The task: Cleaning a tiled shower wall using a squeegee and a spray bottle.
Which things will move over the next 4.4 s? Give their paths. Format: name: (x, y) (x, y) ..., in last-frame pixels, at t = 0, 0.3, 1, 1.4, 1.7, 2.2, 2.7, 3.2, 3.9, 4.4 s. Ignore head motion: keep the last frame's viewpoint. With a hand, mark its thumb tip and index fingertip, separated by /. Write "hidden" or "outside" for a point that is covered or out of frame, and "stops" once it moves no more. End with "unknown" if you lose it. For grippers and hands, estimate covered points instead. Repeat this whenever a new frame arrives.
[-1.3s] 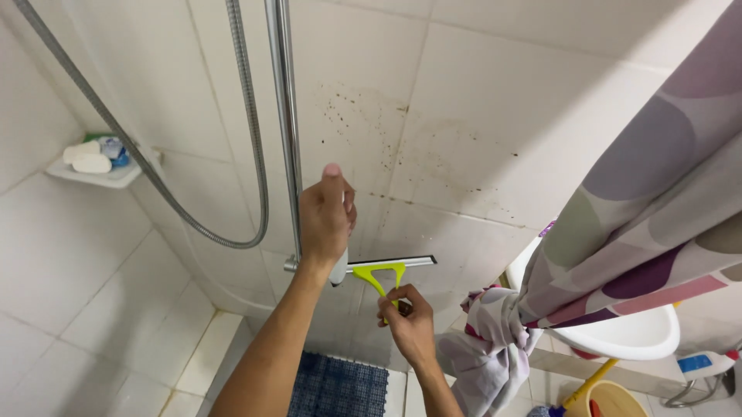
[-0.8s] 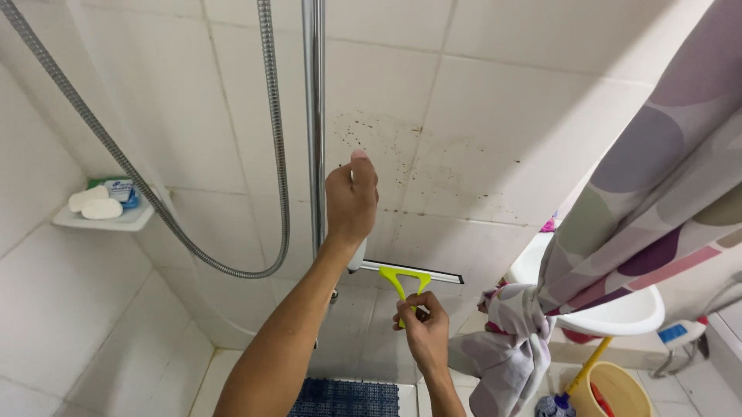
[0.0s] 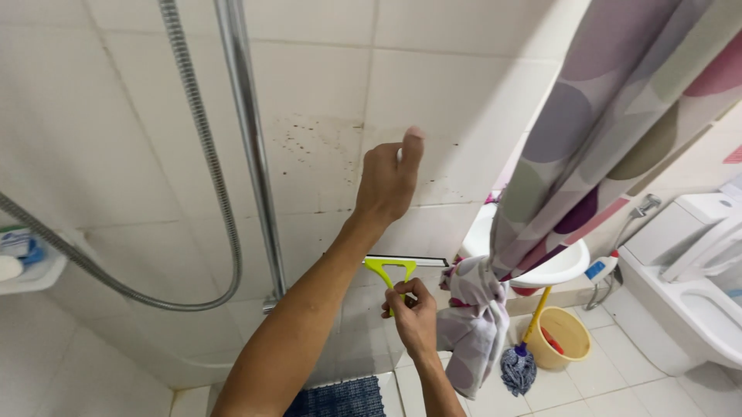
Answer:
yellow-green squeegee: (391, 269) (397, 270) (432, 200) (450, 86) (441, 85) (386, 162) (377, 168) (422, 75) (335, 200) (363, 146)
white spray bottle: hidden hidden (335, 244) (332, 248) (330, 255) (310, 261) (292, 268) (317, 266) (272, 278) (291, 279)
left hand: (418, 131)/(399, 180) (450, 143)/(430, 191) (340, 136)/(336, 188) (348, 139)/(339, 191) (349, 149)/(340, 199) (320, 157)/(318, 207) (297, 160)/(297, 209) (331, 158)/(322, 207) (270, 168)/(279, 216) (297, 170)/(302, 220)
right hand: (390, 290)/(394, 295) (392, 294)/(396, 299) (432, 222)/(457, 205) (444, 98)/(487, 71) (428, 94)/(433, 78) (374, 177)/(376, 159) (368, 183)/(373, 165) (412, 89)/(461, 58) (324, 219)/(343, 190) (360, 166)/(405, 137)

